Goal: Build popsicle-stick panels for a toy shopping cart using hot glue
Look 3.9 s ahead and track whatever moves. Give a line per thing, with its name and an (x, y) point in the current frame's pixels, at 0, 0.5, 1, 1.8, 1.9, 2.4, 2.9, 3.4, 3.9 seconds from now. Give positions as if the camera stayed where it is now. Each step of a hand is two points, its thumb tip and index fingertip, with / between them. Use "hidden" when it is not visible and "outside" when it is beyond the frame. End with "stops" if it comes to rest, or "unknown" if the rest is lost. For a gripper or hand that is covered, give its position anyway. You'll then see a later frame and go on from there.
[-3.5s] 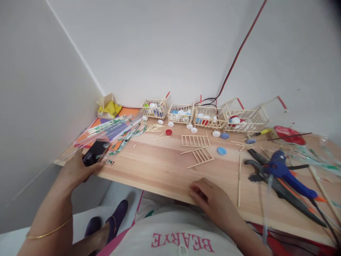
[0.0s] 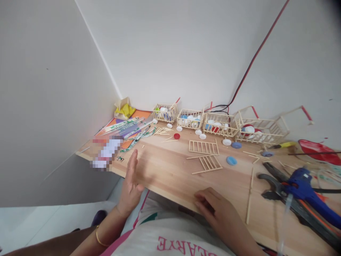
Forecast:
partly built wooden stick panel: (209, 164) (209, 164) (209, 164) (209, 164) (209, 164) (210, 163) (216, 161) (215, 166) (210, 168)
left hand: (142, 186)/(137, 154) (146, 187)/(139, 157) (169, 171)/(156, 165) (202, 173)/(203, 148) (201, 174)/(203, 150) (198, 174)/(201, 152) (201, 168)/(203, 146) (201, 151)/(199, 152) (199, 164)/(194, 167)
right hand: (199, 202)/(196, 202) (199, 202)/(196, 203) (207, 208)/(204, 210) (234, 166)/(231, 164) (229, 166)/(226, 165) (224, 170)/(226, 173) (236, 165)/(231, 167) (230, 160)/(227, 162) (217, 157)/(216, 161)

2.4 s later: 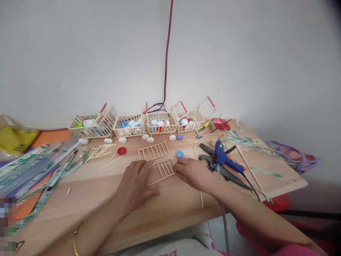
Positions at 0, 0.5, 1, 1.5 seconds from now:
partly built wooden stick panel: (165, 169) (168, 167) (169, 174) (165, 178)
left hand: (156, 190)/(153, 162) (157, 184)/(152, 158) (149, 169)/(150, 166) (152, 183)/(149, 187)
right hand: (177, 172)/(179, 174) (183, 166)/(181, 168) (178, 163)/(177, 165) (167, 164)/(168, 167)

